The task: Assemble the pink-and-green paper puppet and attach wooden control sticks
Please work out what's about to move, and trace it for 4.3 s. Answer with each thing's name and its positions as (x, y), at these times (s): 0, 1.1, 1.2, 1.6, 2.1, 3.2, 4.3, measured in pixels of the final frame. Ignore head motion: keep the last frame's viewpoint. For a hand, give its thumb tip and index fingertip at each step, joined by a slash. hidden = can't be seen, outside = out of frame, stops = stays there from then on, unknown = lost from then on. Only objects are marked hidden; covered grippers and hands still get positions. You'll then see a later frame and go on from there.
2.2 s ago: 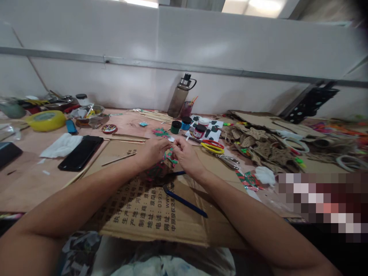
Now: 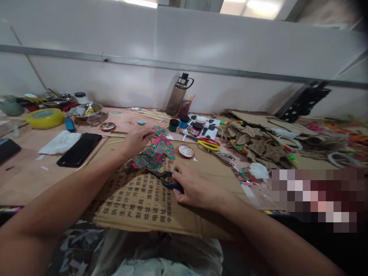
blue-handled scissors: (171, 182) (170, 178) (170, 178) (172, 177) (166, 139) (174, 148) (172, 151)
left hand: (155, 135)/(157, 135) (154, 141)/(156, 141) (154, 142)/(157, 142) (154, 142)/(157, 141) (154, 138)/(157, 138) (157, 141)/(159, 142) (157, 143)/(161, 144)

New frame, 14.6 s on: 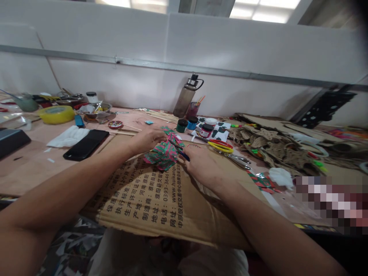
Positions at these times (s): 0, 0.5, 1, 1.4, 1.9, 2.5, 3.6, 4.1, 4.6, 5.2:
blue-handled scissors: (181, 152) (180, 151) (181, 151) (180, 151) (182, 152) (180, 152) (181, 152) (181, 152) (181, 153) (178, 162)
right hand: (183, 157)/(181, 156) (184, 158)/(180, 157) (180, 156)/(180, 155) (182, 157)/(180, 156) (180, 157)/(178, 153) (181, 157)/(177, 156) (180, 156)/(178, 155) (181, 156)/(179, 155) (183, 158)/(178, 155) (174, 167)/(176, 161)

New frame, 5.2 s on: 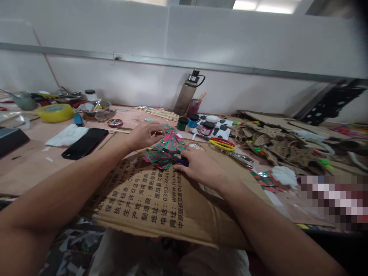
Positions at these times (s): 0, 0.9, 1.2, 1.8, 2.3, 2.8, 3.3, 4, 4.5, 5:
blue-handled scissors: (178, 161) (180, 173) stops
left hand: (165, 136)/(164, 137) (176, 143)/(177, 146) (178, 144)/(176, 147) (178, 141)/(179, 147) (179, 142)/(180, 147) (179, 144)/(181, 147) (179, 144)/(181, 147) (180, 144)/(179, 149) stops
right hand: (174, 166)/(176, 160) (181, 147)/(178, 146) (181, 148)/(178, 147) (186, 143)/(185, 145) stops

